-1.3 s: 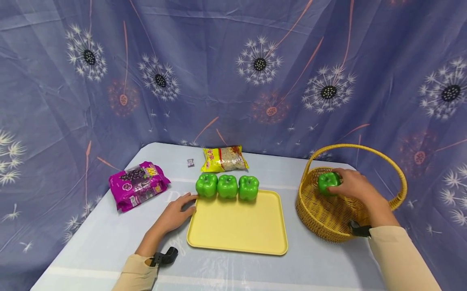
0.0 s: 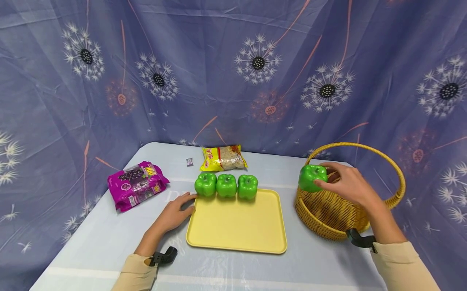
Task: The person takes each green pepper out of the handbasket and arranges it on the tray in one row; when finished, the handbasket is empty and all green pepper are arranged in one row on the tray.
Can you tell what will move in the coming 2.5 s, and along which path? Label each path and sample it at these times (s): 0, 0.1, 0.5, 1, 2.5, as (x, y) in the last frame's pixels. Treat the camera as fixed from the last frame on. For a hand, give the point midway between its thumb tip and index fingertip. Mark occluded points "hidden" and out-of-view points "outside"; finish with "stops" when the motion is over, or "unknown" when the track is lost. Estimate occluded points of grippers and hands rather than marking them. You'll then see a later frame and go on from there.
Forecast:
green bell pepper: (312, 178) (310, 178) (297, 177) (283, 184) (268, 189)
right hand: (320, 175) (317, 175) (302, 175) (287, 181) (271, 186)

